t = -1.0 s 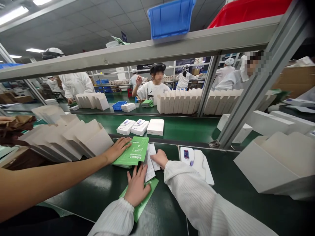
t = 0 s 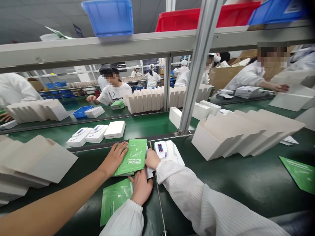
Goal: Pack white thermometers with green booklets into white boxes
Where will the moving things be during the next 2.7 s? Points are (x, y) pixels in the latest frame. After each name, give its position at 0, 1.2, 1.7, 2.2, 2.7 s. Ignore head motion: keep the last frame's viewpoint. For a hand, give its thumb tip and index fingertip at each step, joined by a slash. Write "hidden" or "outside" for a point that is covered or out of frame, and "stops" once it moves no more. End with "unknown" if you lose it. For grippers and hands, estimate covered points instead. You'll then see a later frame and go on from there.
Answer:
green booklet: (115, 200) (115, 200) (115, 200) (160, 185) (145, 204)
stack of green booklets: (132, 157) (172, 151) (169, 153) (165, 153) (165, 154)
pile of white leaflets: (149, 169) (189, 169) (191, 178) (194, 189) (194, 189)
left hand: (148, 180)/(146, 166) (190, 179)/(183, 164) (189, 177)/(185, 163) (167, 193)/(170, 182) (148, 210)/(142, 200)
right hand: (145, 159)/(148, 151) (184, 143)/(176, 144) (177, 160)/(175, 147) (173, 162)/(171, 151) (173, 161)/(171, 151)

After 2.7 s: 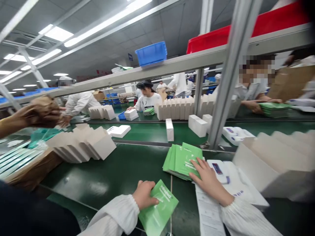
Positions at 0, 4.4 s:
stack of green booklets: (183, 161) (193, 157)
left hand: (158, 205)/(154, 194) (186, 148)/(187, 147)
right hand: (190, 171)/(190, 161) (285, 218)/(271, 206)

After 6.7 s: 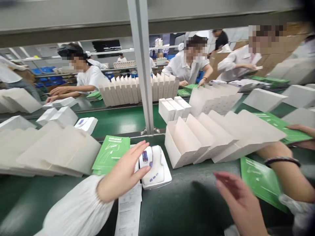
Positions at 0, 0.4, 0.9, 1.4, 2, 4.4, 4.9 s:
stack of green booklets: (111, 155) (111, 155) (111, 155) (111, 155) (111, 155) (118, 160) (111, 161)
pile of white leaflets: (129, 211) (127, 209) (120, 220) (120, 203) (122, 183) (111, 195) (111, 195)
left hand: (147, 166)/(148, 145) (130, 222)/(119, 197) (127, 214)/(126, 195) (128, 195)/(126, 180) (129, 189)/(131, 181) unknown
right hand: (214, 181)/(215, 173) (147, 227)/(138, 209) (136, 228)/(134, 211) (130, 207)/(132, 192) (135, 195)/(130, 177) (133, 159)/(139, 149) (112, 165)/(117, 149)

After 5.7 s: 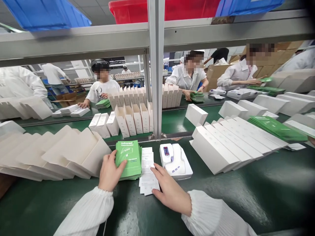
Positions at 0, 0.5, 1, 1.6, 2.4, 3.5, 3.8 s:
pile of white leaflets: (147, 172) (147, 172) (147, 172) (147, 172) (144, 172) (146, 163) (148, 161)
green booklet: (127, 157) (122, 156) (124, 161) (123, 160) (113, 169) (120, 169) (120, 170)
left hand: (125, 160)/(116, 150) (114, 157)/(113, 155) (116, 160)/(117, 154) (115, 159)/(110, 147) (106, 170)/(106, 161) (114, 166)/(116, 165) (115, 165)/(116, 164)
right hand: (156, 193)/(150, 169) (147, 194)/(144, 173) (149, 189)/(143, 174) (146, 198)/(142, 172) (147, 196)/(144, 167) (141, 184)/(143, 157) (146, 179)/(147, 155)

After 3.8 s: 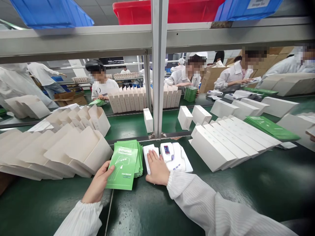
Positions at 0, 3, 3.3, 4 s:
pile of white leaflets: (150, 158) (156, 164) stops
green booklet: (122, 167) hidden (138, 144) (181, 142)
white printed leaflet: hidden (159, 155) (174, 153) (186, 155)
right hand: (147, 177)/(147, 154) (155, 136)/(159, 134) (171, 130)/(173, 131) (192, 141)/(192, 142)

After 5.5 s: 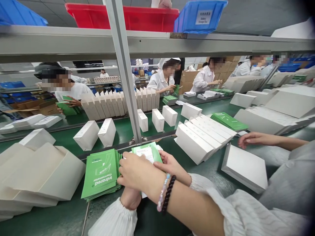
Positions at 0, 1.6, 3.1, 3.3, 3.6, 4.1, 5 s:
white thermometer in tray: (169, 162) (169, 162) (162, 162) (161, 156) stops
green booklet: (149, 155) (156, 173) (126, 204) (134, 187) (134, 182) (139, 191) (138, 213)
white printed leaflet: (145, 155) (164, 177) (126, 205) (135, 190) (134, 183) (139, 191) (136, 214)
white printed leaflet: hidden hidden hidden hidden hidden (135, 165) (144, 163)
left hand: (142, 156)/(138, 157) (162, 173)/(160, 165) (123, 205)/(124, 194) (132, 192)/(133, 180) (132, 183)/(136, 175) (135, 191)/(139, 180) (129, 216)/(140, 203)
right hand: (154, 164)/(151, 153) (173, 171)/(164, 174) (158, 158)/(156, 149) unknown

